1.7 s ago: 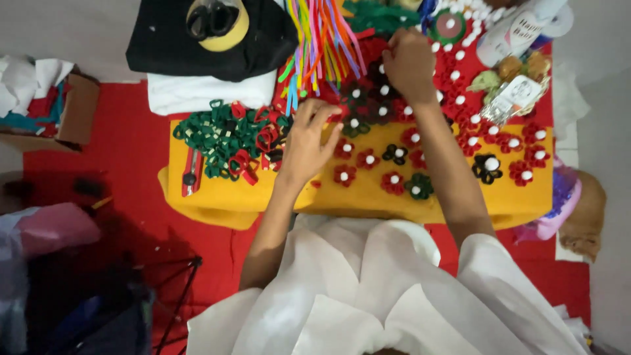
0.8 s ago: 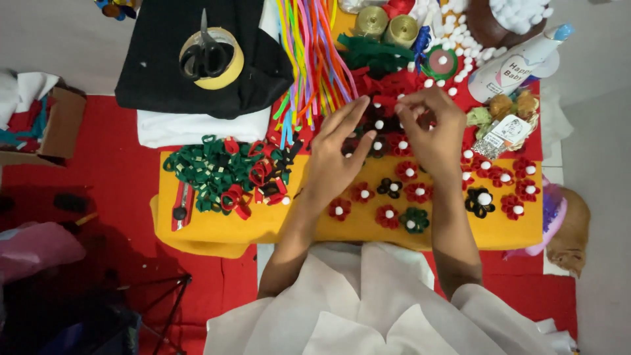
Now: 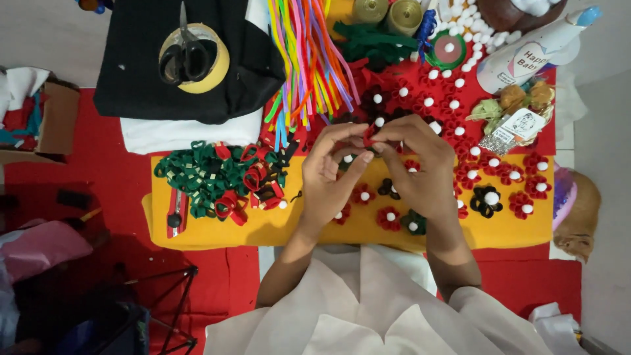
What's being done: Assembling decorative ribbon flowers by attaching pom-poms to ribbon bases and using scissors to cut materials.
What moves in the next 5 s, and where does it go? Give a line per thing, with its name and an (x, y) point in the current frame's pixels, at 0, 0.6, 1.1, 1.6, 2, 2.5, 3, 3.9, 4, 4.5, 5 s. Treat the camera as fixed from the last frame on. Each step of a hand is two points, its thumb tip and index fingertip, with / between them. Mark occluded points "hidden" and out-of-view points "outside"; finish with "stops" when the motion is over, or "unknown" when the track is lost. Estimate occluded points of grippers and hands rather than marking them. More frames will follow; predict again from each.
small red ribbon strip: (369, 135) (364, 138) (348, 133) (308, 140) (302, 146) (255, 135) hidden hidden hidden (306, 181) (311, 178)
black-handled scissors: (185, 51) (185, 51) (185, 51) (185, 51) (185, 51) (185, 51) (192, 48) (352, 168) (362, 174) (431, 167) (443, 191)
left hand: (373, 152)/(365, 125) (373, 147)/(363, 129) (350, 136)/(347, 126) (306, 144)/(305, 135) (297, 146)/(298, 139) (252, 132)/(248, 130) (212, 89)/(217, 80) (330, 195)/(335, 199) (345, 208)/(349, 213) (306, 183)/(309, 180) (238, 68)/(163, 42)
right hand: (375, 138)/(374, 138) (376, 133)/(374, 133) (381, 131)/(379, 123) (407, 163)/(407, 154) (416, 171)/(413, 164) (398, 178)/(396, 171) (385, 187)/(383, 176) (355, 188)/(346, 175) (358, 184)/(350, 181) (405, 185)/(408, 168) (404, 194)/(418, 180)

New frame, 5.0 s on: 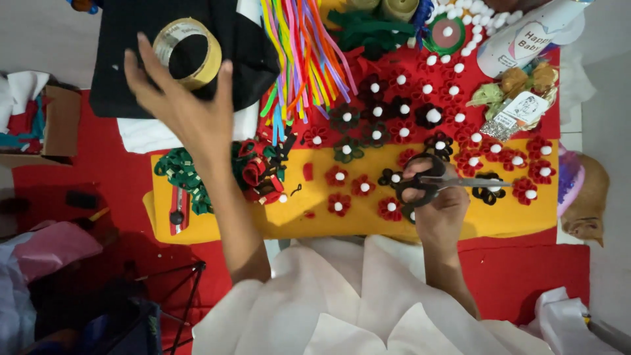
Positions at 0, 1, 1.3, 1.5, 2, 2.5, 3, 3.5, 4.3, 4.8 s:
black-handled scissors: (441, 181) (385, 160) (381, 163) (408, 159) (351, 171) (366, 144) (359, 156) (356, 133) (406, 95) (422, 174)
yellow tape roll: (187, 53) (320, 159) (314, 160) (322, 164) (318, 152) (318, 151) (305, 144) (304, 143) (333, 205) (349, 233)
left hand: (229, 65)/(152, 41) (335, 204)/(319, 123) (335, 193)/(308, 117) (342, 197)/(311, 123) (351, 173)/(309, 120) (343, 175)/(303, 143) (336, 162)/(290, 136) (335, 170)/(290, 149) (307, 232)/(341, 157) (348, 236)/(344, 206)
right hand: (402, 185)/(416, 171) (361, 177)/(416, 157) (361, 165)/(415, 167) (365, 164)/(396, 144) (390, 142)/(380, 143) (356, 132)/(369, 139) (336, 133)/(356, 132) (346, 97)/(354, 107) (374, 124)/(390, 125) (399, 184)/(400, 172)

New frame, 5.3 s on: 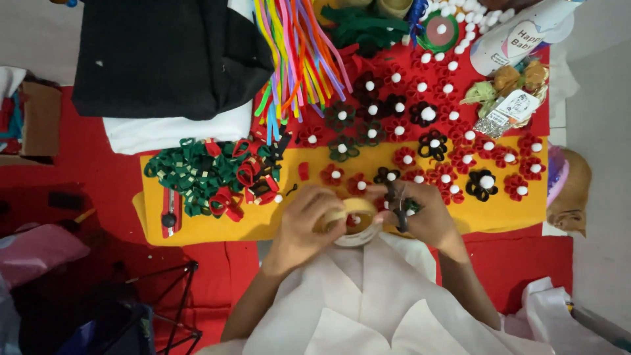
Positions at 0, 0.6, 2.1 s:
black-handled scissors: (397, 204) (410, 171) (389, 139)
yellow tape roll: (350, 222) (368, 215) (196, 57)
left hand: (348, 213)/(344, 208) (357, 197)/(341, 145) (222, 41)/(215, 38)
right hand: (364, 216)/(380, 208) (367, 185)/(371, 167) (372, 153)/(413, 157)

